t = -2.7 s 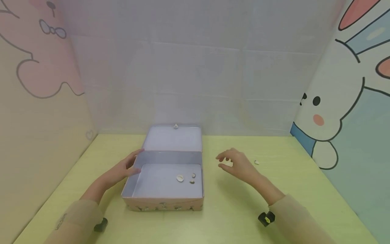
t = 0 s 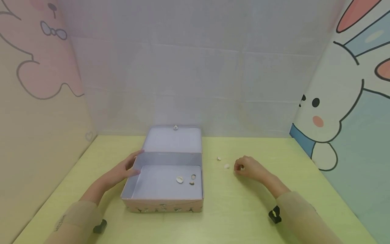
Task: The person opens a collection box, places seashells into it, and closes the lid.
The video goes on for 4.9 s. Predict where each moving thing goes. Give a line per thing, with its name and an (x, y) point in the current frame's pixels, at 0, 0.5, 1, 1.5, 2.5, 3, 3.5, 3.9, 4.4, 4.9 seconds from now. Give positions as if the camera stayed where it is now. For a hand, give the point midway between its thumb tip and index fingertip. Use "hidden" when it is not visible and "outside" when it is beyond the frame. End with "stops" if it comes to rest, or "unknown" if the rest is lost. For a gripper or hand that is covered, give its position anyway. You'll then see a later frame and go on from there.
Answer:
tiny white shell: (235, 171) (230, 167) (223, 168) (209, 170) (186, 177) (188, 189) stops
right hand: (235, 172) (231, 169) (223, 169) (209, 171) (186, 177) (193, 172) (207, 163) (215, 160) (223, 162) (227, 165)

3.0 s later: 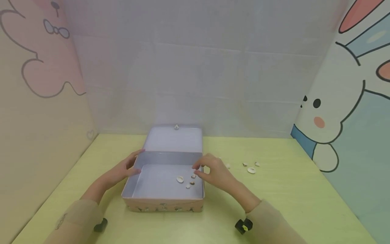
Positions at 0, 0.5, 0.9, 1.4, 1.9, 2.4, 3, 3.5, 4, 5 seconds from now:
flat cream shell: (228, 165) (228, 165) (228, 165) (228, 165) (228, 165) (227, 167) (227, 168) (229, 169) (226, 165) (206, 172)
right hand: (194, 171) (207, 162) (215, 159) (223, 161) (227, 164) (227, 166) (226, 168) (228, 169) (225, 165) (206, 172)

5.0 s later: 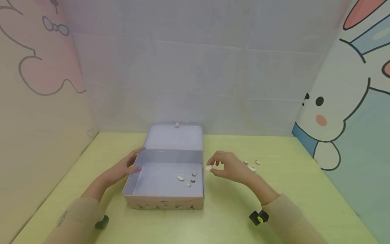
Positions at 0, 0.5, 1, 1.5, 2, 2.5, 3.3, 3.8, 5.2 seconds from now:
flat cream shell: (209, 168) (196, 174) (189, 177) hidden hidden hidden hidden hidden hidden
right hand: (208, 169) (197, 175) (189, 179) (190, 174) (199, 166) (208, 157) (219, 153) (221, 157) (220, 161)

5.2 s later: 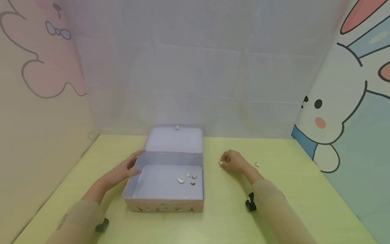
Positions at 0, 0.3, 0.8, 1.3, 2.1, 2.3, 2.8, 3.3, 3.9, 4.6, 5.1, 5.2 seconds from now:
small white and tan shell: (221, 163) (223, 162) (224, 164) (222, 164) (204, 167) (200, 168) (190, 176) (190, 188) stops
right hand: (220, 164) (222, 164) (223, 165) (220, 166) (202, 168) (198, 171) (188, 178) (186, 177) (195, 171) (219, 163) (239, 162) (242, 162)

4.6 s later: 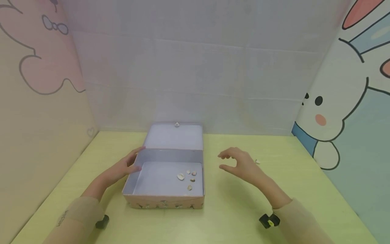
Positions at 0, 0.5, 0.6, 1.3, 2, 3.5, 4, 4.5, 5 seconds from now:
large white cowrie shell: (251, 168) (251, 168) (251, 168) (251, 168) (251, 167) (243, 164) (232, 162) (216, 161) (199, 165)
right hand: (219, 162) (238, 161) (241, 161) (250, 164) (250, 168) (241, 166) (229, 165) (214, 164) (198, 168)

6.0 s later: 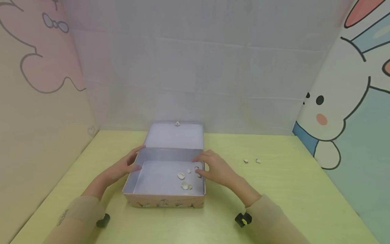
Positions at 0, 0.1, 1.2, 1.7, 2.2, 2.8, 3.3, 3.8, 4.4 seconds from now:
right hand: (193, 167) (195, 166) (228, 154) (246, 152) (256, 153) (256, 158) (255, 160) stops

